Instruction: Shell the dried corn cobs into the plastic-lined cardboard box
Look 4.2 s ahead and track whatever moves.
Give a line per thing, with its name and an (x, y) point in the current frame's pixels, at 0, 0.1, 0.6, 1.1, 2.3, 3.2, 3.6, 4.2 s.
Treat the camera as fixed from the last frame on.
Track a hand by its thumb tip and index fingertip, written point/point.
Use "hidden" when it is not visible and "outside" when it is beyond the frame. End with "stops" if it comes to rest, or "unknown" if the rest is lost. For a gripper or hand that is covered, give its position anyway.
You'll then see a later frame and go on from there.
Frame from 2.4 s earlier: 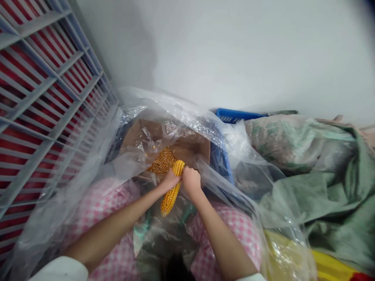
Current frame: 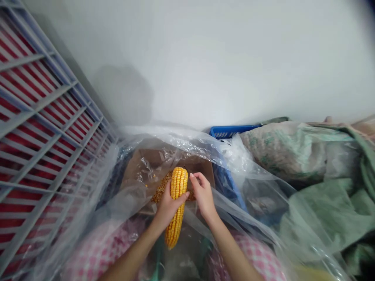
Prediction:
dried yellow corn cob: (176, 207) (170, 205) (165, 201) (170, 191) (167, 197) (168, 180) (167, 191) (171, 202)
small green-handled screwdriver: (197, 180) (200, 182) (194, 184) hidden (197, 187) (191, 190) (196, 191) (186, 185)
left hand: (187, 192)/(179, 181) (183, 189)/(173, 177) (178, 188)/(165, 173) (180, 191)/(166, 174) (180, 190)/(168, 175) (176, 189)/(164, 168) (179, 192)/(172, 174) (177, 180)/(176, 181)
right hand: (192, 174)/(189, 180) (191, 176)/(191, 182) (187, 181)/(186, 187) unknown

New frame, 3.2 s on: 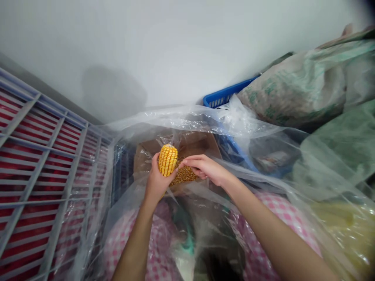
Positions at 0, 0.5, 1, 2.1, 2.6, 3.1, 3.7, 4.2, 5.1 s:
dried yellow corn cob: (168, 163) (168, 173) (177, 181) (177, 183) (177, 184) (177, 184) (180, 185) (180, 185) (176, 182)
small green-handled screwdriver: (189, 165) (193, 165) (186, 163) (188, 159) (190, 157) (189, 158) (191, 158) (185, 160) (196, 150)
left hand: (177, 169)/(161, 154) (180, 171)/(170, 157) (176, 161)/(178, 162) (168, 158)/(179, 159) (169, 157)/(179, 158) (170, 157)/(180, 159) (174, 160)/(183, 162) (171, 159)/(181, 159) (167, 160)/(179, 163)
right hand: (183, 162)/(181, 169) (184, 157)/(189, 170) (185, 158)/(184, 170) (184, 156)/(184, 163) (186, 154)/(184, 161) (186, 155)/(185, 162) (188, 157)/(188, 163) (183, 159)/(183, 164) (184, 149)/(188, 157)

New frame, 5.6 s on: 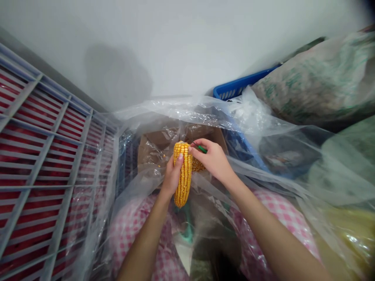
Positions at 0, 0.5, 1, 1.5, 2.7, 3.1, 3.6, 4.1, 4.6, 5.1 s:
dried yellow corn cob: (183, 174) (183, 175) (183, 176) (182, 180) (183, 181) (184, 179) (180, 181) (182, 183) (184, 184) (184, 179)
left hand: (182, 155)/(186, 153) (179, 155)/(185, 154) (183, 155)/(187, 154) (181, 154)/(188, 158) (179, 156)/(190, 160) (182, 159)/(190, 162) (174, 155)/(188, 164) (177, 156)/(192, 166) (180, 156)/(195, 164) (182, 157)/(190, 161)
right hand: (189, 149)/(190, 149) (191, 148)/(189, 147) (191, 150)/(190, 149) (190, 150)/(191, 150) (185, 147)/(190, 154) (195, 138)/(191, 154) (185, 149)/(182, 146) (187, 147)/(186, 151) (188, 146)/(188, 153) (201, 137)/(198, 146)

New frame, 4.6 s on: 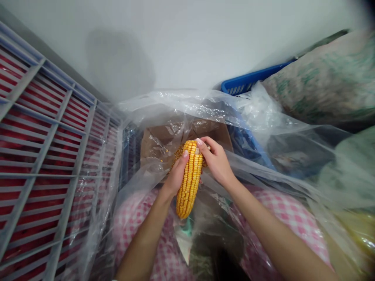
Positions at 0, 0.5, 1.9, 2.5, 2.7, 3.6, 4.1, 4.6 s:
dried yellow corn cob: (190, 179) (189, 174) (185, 176) (183, 182) (184, 183) (187, 159) (187, 173) hidden
small green-handled screwdriver: (208, 147) (210, 143) (206, 155) (207, 153) (209, 152) (205, 150) stops
left hand: (187, 151)/(201, 159) (188, 151)/(196, 156) (188, 151)/(190, 156) (182, 149)/(198, 170) (183, 149)/(199, 169) (185, 152)/(185, 157) (183, 151)/(187, 156) unknown
right hand: (197, 141)/(195, 148) (210, 132)/(205, 141) (201, 153)/(205, 163) (203, 152)/(214, 163) (203, 149)/(216, 161) (204, 149)/(208, 160) (201, 151)/(204, 162) (200, 151)/(204, 159)

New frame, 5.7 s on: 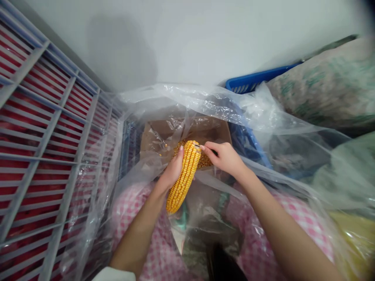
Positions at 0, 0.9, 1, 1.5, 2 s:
dried yellow corn cob: (184, 176) (182, 168) (181, 168) (183, 165) (189, 176)
small green-handled screwdriver: (208, 150) (206, 150) (205, 152) (207, 156) (209, 160)
left hand: (182, 146)/(196, 163) (176, 142)/(187, 148) (176, 141)/(186, 149) (182, 146)/(182, 153) (192, 156)/(192, 163)
right hand: (202, 149)/(207, 158) (202, 148)/(205, 157) (201, 150)/(205, 160) (202, 156)/(208, 166) (206, 161)/(215, 170)

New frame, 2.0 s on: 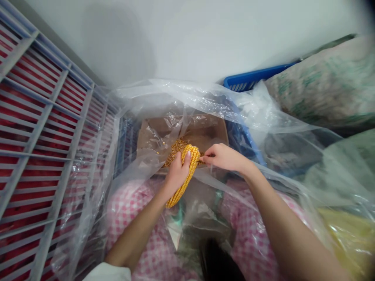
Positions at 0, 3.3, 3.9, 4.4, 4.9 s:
small green-handled screwdriver: (205, 158) (184, 154) (186, 155) (189, 152) hidden
right hand: (202, 159)/(211, 168) (186, 155)/(189, 165) (187, 157)/(192, 166) (189, 154)/(194, 162) (201, 137)/(205, 154)

